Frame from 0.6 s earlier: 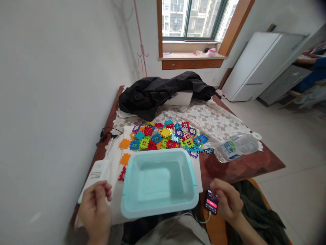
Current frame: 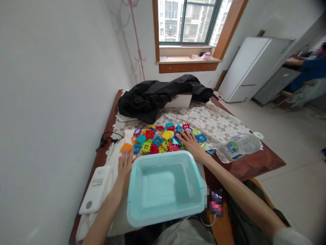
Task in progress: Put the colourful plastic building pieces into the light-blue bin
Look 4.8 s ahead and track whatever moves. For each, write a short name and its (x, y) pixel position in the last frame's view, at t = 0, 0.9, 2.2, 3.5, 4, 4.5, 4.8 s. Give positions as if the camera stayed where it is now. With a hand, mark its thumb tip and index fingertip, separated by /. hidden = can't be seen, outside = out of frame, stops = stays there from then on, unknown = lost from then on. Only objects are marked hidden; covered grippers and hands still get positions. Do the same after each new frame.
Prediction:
bunch of green and grey plastic pieces: hidden (150, 142) (150, 140) (142, 137) (144, 138) (127, 127) (156, 167)
bunch of yellow and purple plastic pieces: hidden hidden hidden (183, 129) (184, 140) hidden hidden
left hand: (136, 165)/(140, 152) (153, 147)/(147, 133) (148, 140)/(150, 131) (145, 137)/(145, 134) (146, 138)/(148, 135) (130, 131)/(127, 128) (151, 174)/(154, 161)
right hand: (177, 149)/(175, 135) (162, 148)/(161, 134) (161, 148)/(157, 135) (177, 127)/(180, 123) (176, 151)/(169, 140) (169, 137)/(167, 127) (163, 146)/(164, 130)

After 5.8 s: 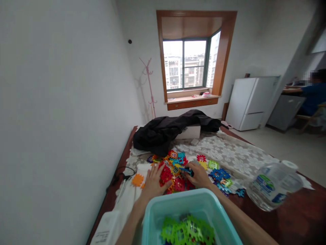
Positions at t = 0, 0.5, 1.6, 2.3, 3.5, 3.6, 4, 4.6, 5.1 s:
bunch of mostly blue plastic pieces: (187, 171) (196, 159) (173, 230) (173, 230) (173, 230) (173, 230) (173, 230) (173, 230) hidden
bunch of red, orange and grey plastic pieces: hidden hidden (169, 177) (172, 183) (165, 177) (163, 177) (162, 178) (142, 178) (177, 243)
bunch of red, orange and blue plastic pieces: hidden hidden hidden (185, 182) (185, 172) (184, 174) (183, 177) (200, 157) (182, 213)
left hand: (171, 181)/(164, 165) (166, 183)/(170, 173) (171, 187)/(168, 168) (175, 192)/(172, 170) (168, 182)/(166, 173) (167, 180)/(163, 173) (166, 176)/(161, 174) (141, 160)/(140, 168) (172, 186)/(176, 170)
right hand: (186, 173)/(184, 170) (190, 160)/(193, 163) (182, 169)/(181, 159) (182, 190)/(179, 167) (182, 176)/(180, 168) (182, 176)/(179, 171) (180, 180)/(178, 174) (200, 158)/(199, 156) (216, 196)/(193, 195)

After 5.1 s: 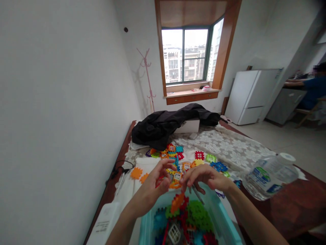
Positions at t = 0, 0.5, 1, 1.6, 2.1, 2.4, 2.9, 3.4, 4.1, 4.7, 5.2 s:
bunch of red, orange and grey plastic pieces: (174, 230) (179, 235) stops
bunch of red, orange and blue plastic pieces: (179, 203) (204, 238) stops
left hand: (169, 178)/(173, 163) (158, 160)/(159, 159) (165, 175)/(159, 160) (162, 168)/(155, 159) (167, 174)/(158, 160) (161, 168)/(159, 159) (170, 178)/(169, 162) (173, 180)/(171, 163) (174, 180)/(178, 166) (176, 177)/(178, 171) (173, 174)/(173, 167)
right hand: (212, 187)/(190, 187) (189, 180)/(182, 176) (190, 209)/(176, 207) (209, 185)/(211, 167) (204, 176)/(205, 162) (198, 168)/(204, 152) (175, 177)/(175, 158) (176, 175)/(175, 157) (177, 177)/(175, 162) (177, 183)/(172, 165) (178, 173)/(177, 163)

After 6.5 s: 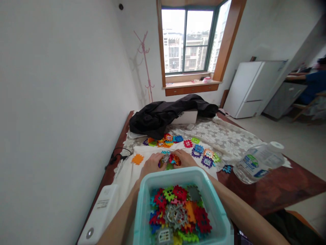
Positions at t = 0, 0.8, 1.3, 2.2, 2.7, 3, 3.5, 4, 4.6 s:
bunch of grey and purple plastic window pieces: (164, 160) (147, 155) (160, 214) (158, 207) stops
bunch of orange, yellow and purple plastic pieces: (175, 160) (201, 145) (192, 206) stops
bunch of yellow and orange plastic pieces: hidden hidden (152, 168) (151, 162) (155, 162) (159, 160) (162, 155) (164, 157) (163, 159)
left hand: (164, 163)/(166, 156) (152, 151)/(151, 145) (165, 189)/(167, 170) (154, 164)/(147, 154) (154, 171)/(158, 159) (162, 171)/(164, 157) (167, 168)/(167, 154) (166, 168)/(169, 154) (165, 168)/(164, 152)
right hand: (175, 166)/(170, 155) (203, 142)/(192, 139) (196, 201)/(178, 170) (166, 173)/(160, 158) (166, 173)/(162, 156) (168, 164)/(165, 151) (169, 166)/(168, 155) (167, 169)/(167, 156) (170, 173)/(164, 160)

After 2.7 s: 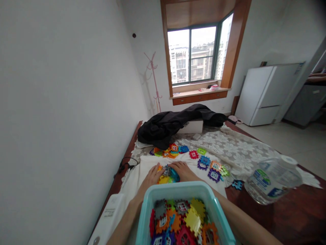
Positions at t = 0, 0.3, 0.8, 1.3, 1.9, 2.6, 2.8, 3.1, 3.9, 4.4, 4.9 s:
bunch of teal, green and grey plastic pieces: (172, 174) (175, 169) (176, 171) (178, 173) (177, 176) (176, 175) (178, 171) (178, 173) (180, 168) stops
bunch of yellow and orange plastic pieces: (161, 172) (164, 170) (167, 166) (169, 168) (168, 169) (168, 170) (168, 173) (169, 174) (168, 169) stops
left hand: (159, 182)/(164, 169) (168, 183)/(169, 167) (172, 180)/(172, 165) (172, 180)/(174, 165) (170, 179)/(169, 162) (166, 179)/(171, 166) (170, 177)/(172, 166) (169, 180)/(172, 168) (170, 170)/(171, 166) (172, 176)/(172, 164) (167, 174)/(170, 166)
right hand: (172, 184)/(167, 167) (173, 175)/(171, 161) (174, 178)/(173, 166) (173, 181)/(173, 166) (175, 185)/(169, 171) (177, 185)/(171, 166) (176, 178)/(173, 165) (175, 182)/(174, 167) (178, 170)/(175, 164) (177, 176)/(175, 164) (180, 173)/(177, 164)

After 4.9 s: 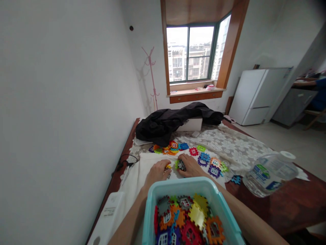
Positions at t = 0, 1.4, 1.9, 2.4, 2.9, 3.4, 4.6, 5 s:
bunch of teal, green and grey plastic pieces: (180, 165) (180, 206) (180, 206) (180, 206) hidden hidden hidden hidden
bunch of yellow and orange plastic pieces: (168, 167) (169, 165) (162, 164) (166, 178) (179, 201) stops
bunch of purple and blue plastic window pieces: (210, 165) (210, 165) (205, 160) (206, 156) (209, 145) (179, 226) (182, 233) (182, 233)
pair of lime and light-blue plastic pieces: hidden hidden hidden hidden (224, 169) (224, 169) (202, 188) (202, 216)
left hand: (168, 171)/(171, 163) (167, 169)/(171, 159) (164, 164)/(166, 160) (171, 177)/(170, 153) (182, 183)/(186, 176) (163, 180)/(182, 168) (166, 187)/(183, 175) (166, 186)/(183, 175)
right hand: (180, 169)/(177, 161) (202, 159)/(202, 153) (204, 163)/(204, 155) (207, 158)/(206, 153) (211, 145)/(209, 143) (187, 230)/(172, 192) (206, 195)/(194, 178) (230, 184)/(228, 182)

